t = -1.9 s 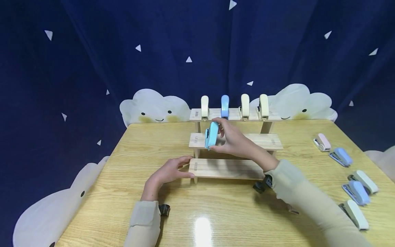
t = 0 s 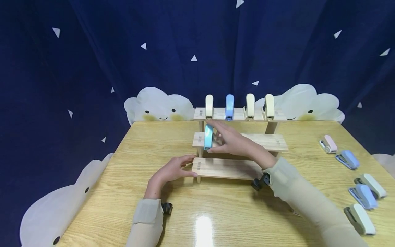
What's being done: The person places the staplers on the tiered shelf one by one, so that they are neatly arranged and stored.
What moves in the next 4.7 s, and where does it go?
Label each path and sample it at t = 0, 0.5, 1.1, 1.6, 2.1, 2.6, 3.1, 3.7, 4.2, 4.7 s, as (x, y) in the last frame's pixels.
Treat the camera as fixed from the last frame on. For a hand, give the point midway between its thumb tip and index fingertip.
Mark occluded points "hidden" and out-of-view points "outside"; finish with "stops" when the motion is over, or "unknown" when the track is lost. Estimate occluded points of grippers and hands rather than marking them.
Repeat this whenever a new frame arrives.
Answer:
pink stapler: (300, 204) (300, 204) (300, 204) (300, 204) (301, 202) (301, 200) (299, 188) (284, 166) (256, 147) (237, 138)
right hand: (209, 135) (238, 136) (283, 165) (297, 188) (299, 201) (299, 200) (300, 189) (285, 165) (258, 146) (238, 138)

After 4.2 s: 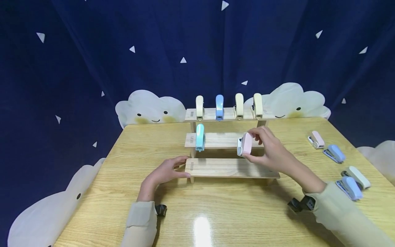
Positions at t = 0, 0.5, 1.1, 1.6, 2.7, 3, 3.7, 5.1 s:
pink stapler: (245, 145) (227, 137) (221, 136) stops
right hand: (248, 144) (228, 137) (220, 136) (220, 136) (276, 138) (301, 150) (334, 187) (340, 202)

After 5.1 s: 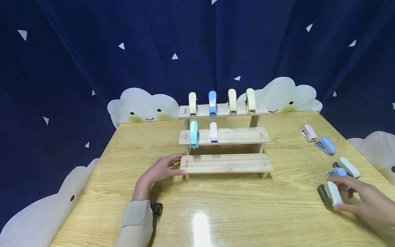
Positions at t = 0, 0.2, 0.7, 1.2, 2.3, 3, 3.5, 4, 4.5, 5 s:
white and grey stapler: (330, 195) (322, 186) (294, 160) (266, 141) (234, 132) stops
right hand: (331, 193) (325, 186) (298, 162) (270, 142) (235, 131) (233, 131) (236, 130) (271, 137) (320, 152) (340, 169)

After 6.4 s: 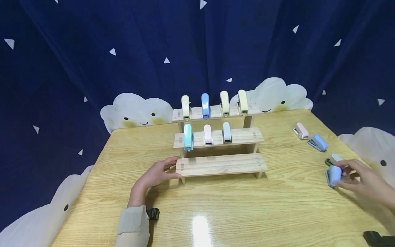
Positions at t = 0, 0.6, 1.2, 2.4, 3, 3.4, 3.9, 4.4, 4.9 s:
periwinkle blue stapler: (334, 176) (332, 177) (325, 170) (264, 133) (246, 133) stops
right hand: (336, 175) (334, 178) (329, 170) (268, 133) (249, 132) (246, 131) (248, 130) (284, 132) (319, 145)

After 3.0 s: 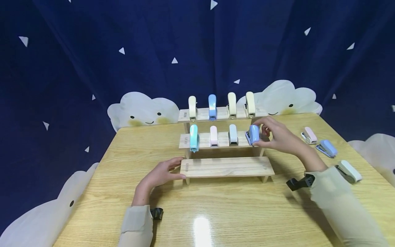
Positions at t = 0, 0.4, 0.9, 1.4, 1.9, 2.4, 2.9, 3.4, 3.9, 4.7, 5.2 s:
white and grey stapler: (349, 172) (349, 172) (349, 172) (349, 172) (349, 172) (349, 172) (353, 171) (357, 174) (348, 171) (292, 160) (251, 163)
right hand: (256, 135) (253, 134) (255, 133) (292, 136) (329, 151) (339, 164) (348, 170) (356, 174) (349, 171) (295, 161) (253, 163)

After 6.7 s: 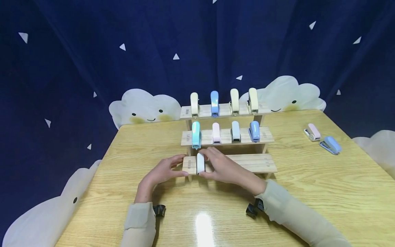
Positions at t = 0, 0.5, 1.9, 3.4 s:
right hand: (201, 163) (199, 162) (303, 133) (334, 148)

